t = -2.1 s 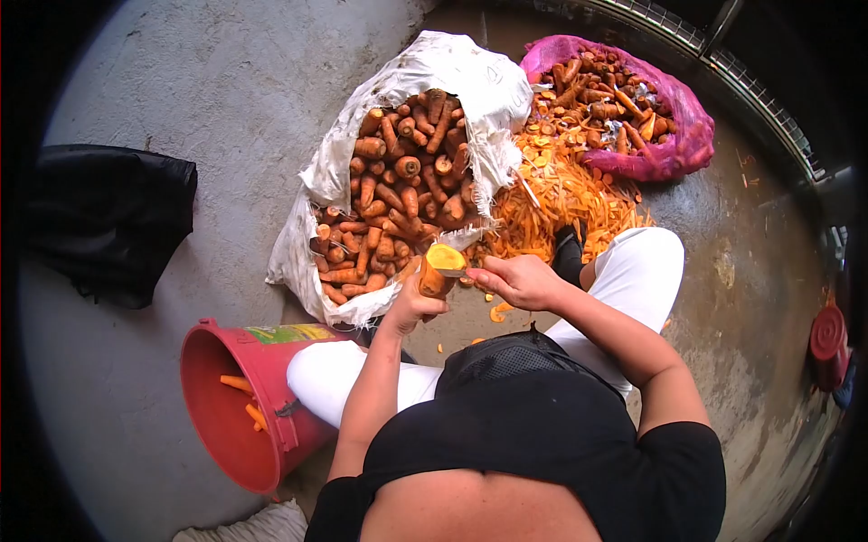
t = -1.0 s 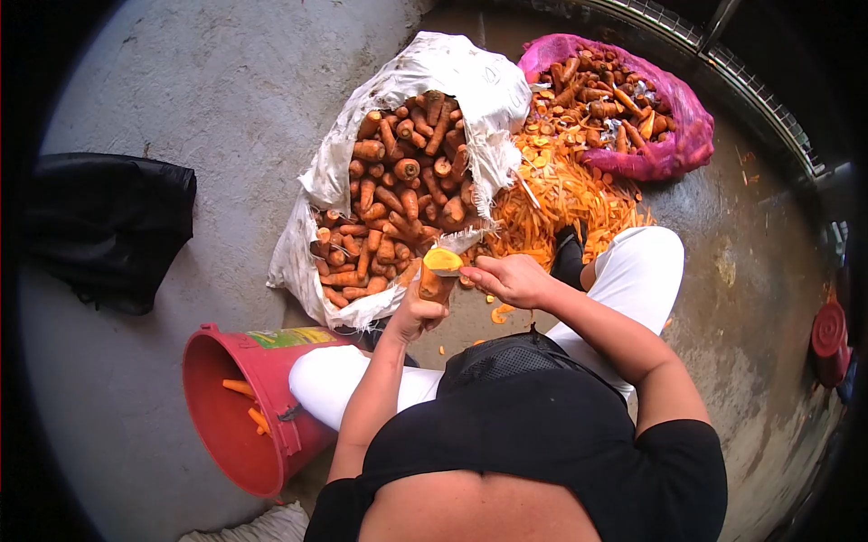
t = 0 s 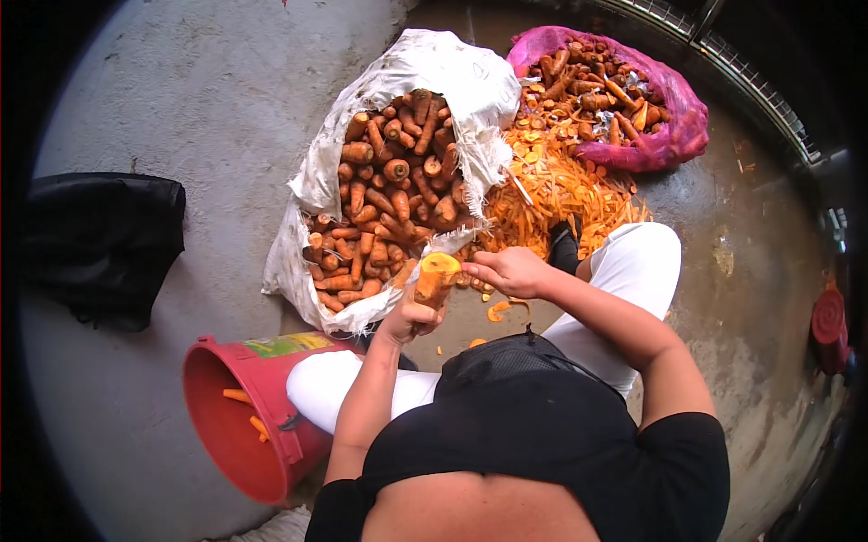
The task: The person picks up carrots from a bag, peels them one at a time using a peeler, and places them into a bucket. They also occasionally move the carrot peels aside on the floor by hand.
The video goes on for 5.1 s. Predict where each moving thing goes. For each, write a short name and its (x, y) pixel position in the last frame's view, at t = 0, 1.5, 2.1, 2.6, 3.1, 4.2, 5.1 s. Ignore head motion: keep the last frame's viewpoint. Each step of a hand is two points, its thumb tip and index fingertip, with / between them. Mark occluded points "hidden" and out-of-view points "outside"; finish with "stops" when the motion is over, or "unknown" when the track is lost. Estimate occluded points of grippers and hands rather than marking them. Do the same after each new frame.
large carrot: (434, 280) (424, 267) (415, 250) (405, 252) (375, 255) (420, 271) (413, 270)
red-handled knife: (462, 270) (517, 205) (512, 200) stops
pale Y-shaped peeler: (519, 187) (519, 187) (501, 172) (509, 172) (410, 212) (394, 197) (393, 225)
left hand: (434, 317)/(449, 287) (383, 251)/(433, 249) (382, 240)/(418, 232) (368, 245)/(400, 230) (337, 258)/(365, 230) (401, 252)/(422, 240) (398, 250)/(420, 245)
right hand: (469, 272)/(481, 275) (515, 219)/(528, 226) (508, 191)/(517, 180) (520, 184)/(522, 184) (439, 212)/(443, 211) (426, 173)/(428, 204) (433, 227)/(435, 215)

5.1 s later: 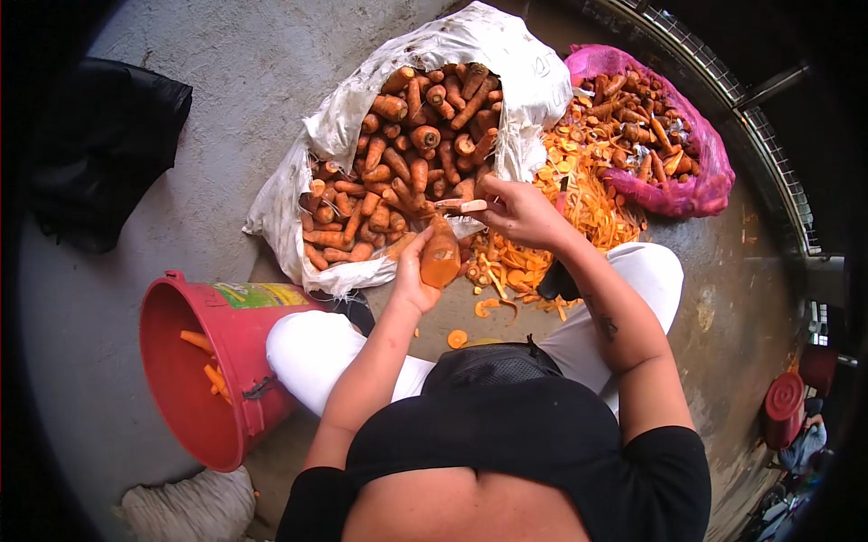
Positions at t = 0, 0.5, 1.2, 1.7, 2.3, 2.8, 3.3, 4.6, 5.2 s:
large carrot: (439, 253) (444, 256) (455, 271) (450, 258) (449, 274) (451, 263) (449, 271) (445, 271) (436, 270)
pale Y-shaped peeler: (460, 206) (471, 229) (469, 263) (506, 176) (458, 267) (491, 201) (457, 265) stops
left hand: (429, 228)/(453, 228) (433, 226)/(457, 228) (450, 235)/(471, 240) (440, 235)/(463, 237) (439, 241)/(457, 237) (431, 239)/(461, 238) (441, 241)/(457, 238) (432, 241)/(456, 241) (423, 243)/(446, 239)
right hand: (482, 215)/(487, 203) (470, 197)/(487, 211) (467, 226)/(484, 236) (518, 162)/(534, 186) (456, 230)/(480, 241) (497, 186)/(514, 205) (456, 228)/(474, 241) (459, 224)/(473, 234) (459, 233)/(475, 244)

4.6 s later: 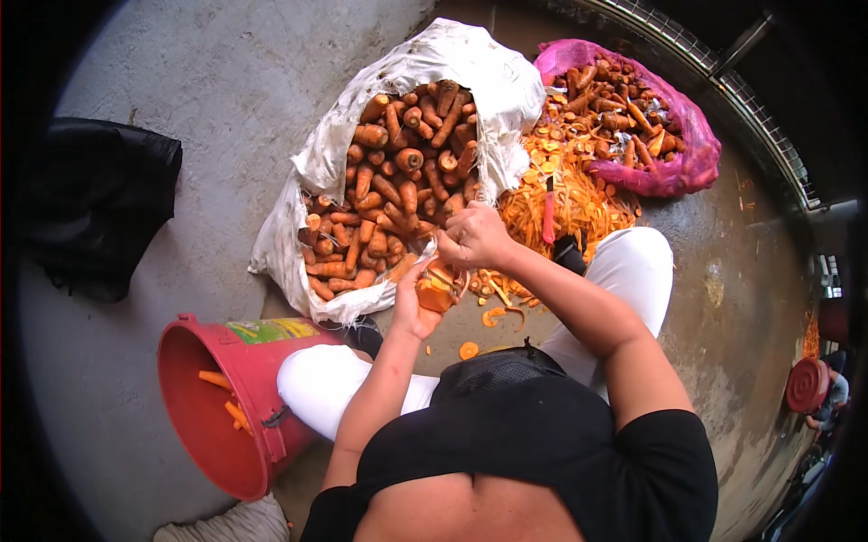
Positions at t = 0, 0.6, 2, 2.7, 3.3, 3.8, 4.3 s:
large carrot: (437, 285) (429, 285) (420, 294) (420, 300) (432, 314) (424, 305) (421, 297)
pale Y-shaped peeler: (443, 271) (439, 275) (442, 241) (459, 218) (491, 199) (418, 291) (462, 221)
left hand: (421, 258)/(444, 255) (413, 261)/(435, 255) (401, 280)/(430, 273) (400, 286)/(430, 280) (412, 300)/(439, 293) (403, 282)/(426, 276) (396, 281)/(431, 274)
right hand: (442, 238)/(458, 246) (441, 246)/(460, 255) (456, 217)/(473, 240) (475, 196)/(493, 218) (497, 178)/(517, 197) (425, 267)/(452, 273) (479, 207)/(490, 231)

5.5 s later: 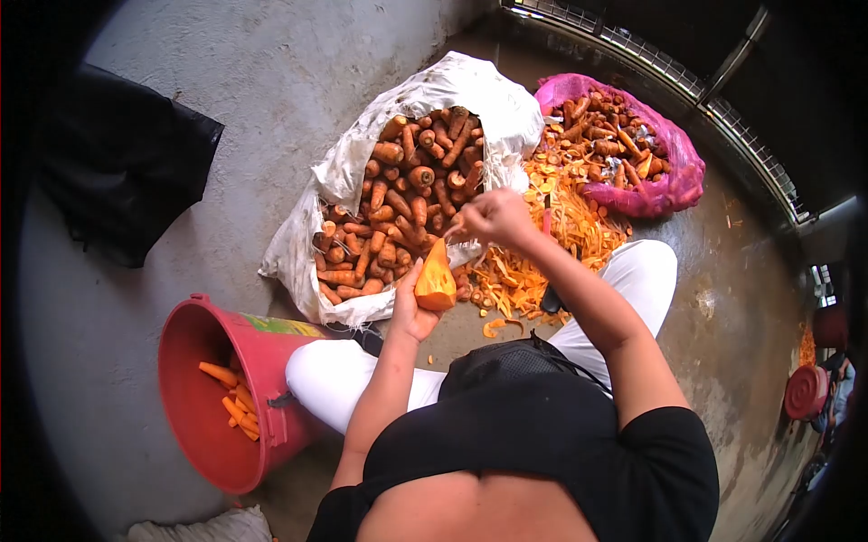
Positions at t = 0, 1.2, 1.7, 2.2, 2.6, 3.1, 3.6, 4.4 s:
large carrot: (435, 278) (442, 288) (436, 279) (450, 291) (439, 279) stops
pale Y-shaped peeler: (457, 229) (445, 281) (484, 201) (481, 194) (457, 230) (449, 284) (445, 285) (455, 276)
left hand: (417, 261)/(444, 258) (426, 265)/(443, 261) (416, 264)/(447, 258) (430, 273)/(457, 272) (420, 263)/(448, 261) (421, 265)/(442, 265) stops
right hand: (467, 206)/(479, 227) (439, 253)/(456, 258) (498, 184)/(508, 206) (489, 174)/(506, 196) (468, 213)/(480, 230) (451, 252)/(469, 263) (447, 252)/(466, 263) (454, 245)/(468, 255)

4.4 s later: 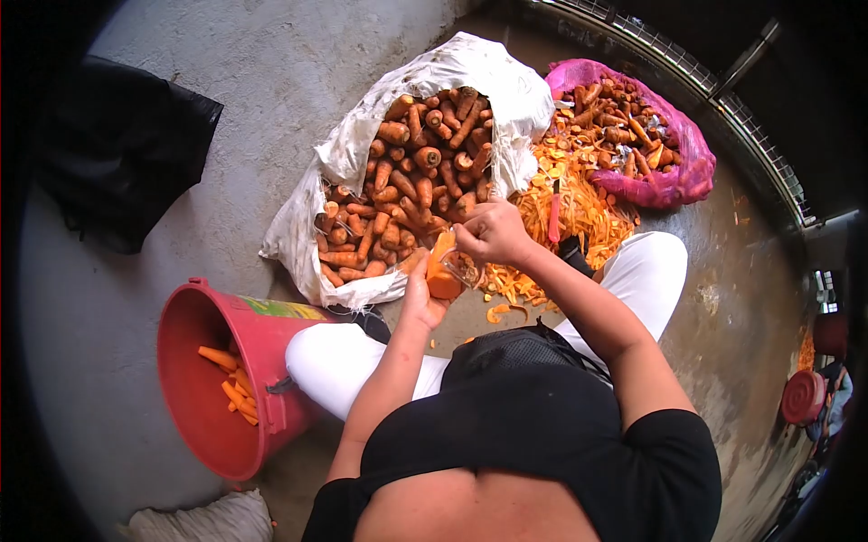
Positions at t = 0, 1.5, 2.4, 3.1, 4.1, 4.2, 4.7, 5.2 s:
large carrot: (443, 267) (442, 274) (442, 274) (441, 266) (437, 288) (442, 285) (442, 278) (434, 273)
pale Y-shaped peeler: (462, 262) (447, 271) (443, 270) (483, 200) (441, 252) (445, 228) (444, 276) (471, 184)
left hand: (425, 251)/(444, 249) (429, 255)/(443, 253) (427, 253)/(443, 250) (425, 250)/(453, 246) (421, 265)/(444, 264) (428, 267)/(452, 267) (420, 252)/(446, 252) (417, 255)/(444, 256)
right hand: (462, 229)/(476, 240) (450, 238)/(469, 248) (448, 239)/(468, 252) (498, 184)/(504, 208) (442, 228)/(466, 238) (455, 206)/(477, 220) (442, 243)/(463, 250) (481, 167)/(499, 185)

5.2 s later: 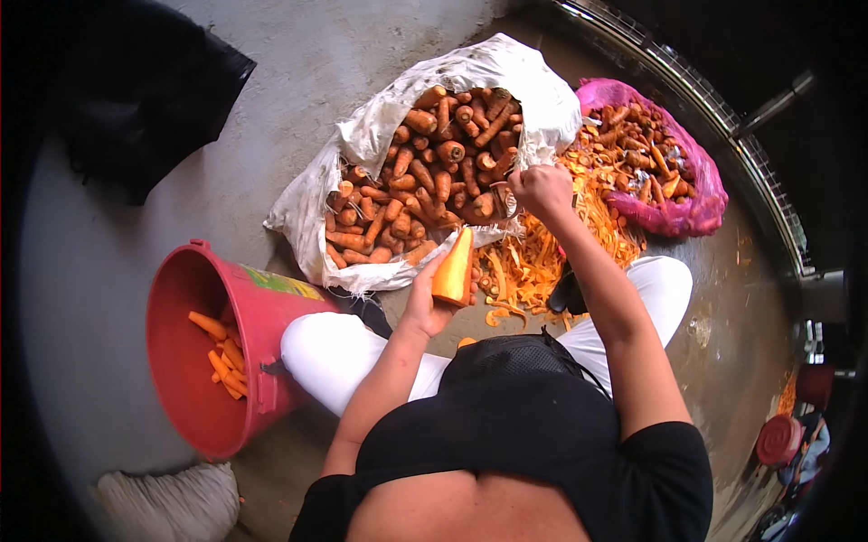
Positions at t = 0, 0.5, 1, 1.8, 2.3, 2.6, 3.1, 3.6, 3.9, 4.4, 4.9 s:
large carrot: (454, 270) (451, 268) (448, 273) (458, 245) (490, 241) (507, 265) (467, 264) (474, 262) (479, 270) (470, 270) (461, 267)
pale Y-shaped peeler: (500, 186) (464, 272) (451, 272) (487, 234) (516, 248) (514, 181) (494, 264) (488, 260) (507, 177) (492, 276) (488, 207)
left hand: (439, 249)/(466, 254) (436, 249)/(460, 249) (432, 249)/(455, 249) (442, 222)/(465, 225) (475, 220)/(494, 224) (499, 241)/(517, 247) (450, 244)/(472, 245) (459, 242)/(479, 244) (465, 248)/(491, 253) (459, 246)/(477, 247) (443, 245)/(470, 247)
right hand: (514, 170)/(528, 192) (466, 237)/(481, 248) (454, 235)/(476, 247) (496, 201)/(512, 215) (520, 209)/(530, 220) (531, 163)/(543, 183) (494, 225)/(510, 236) (495, 222)/(506, 233) (518, 159)/(530, 178) (489, 236)/(507, 243) (501, 182)/(512, 206)

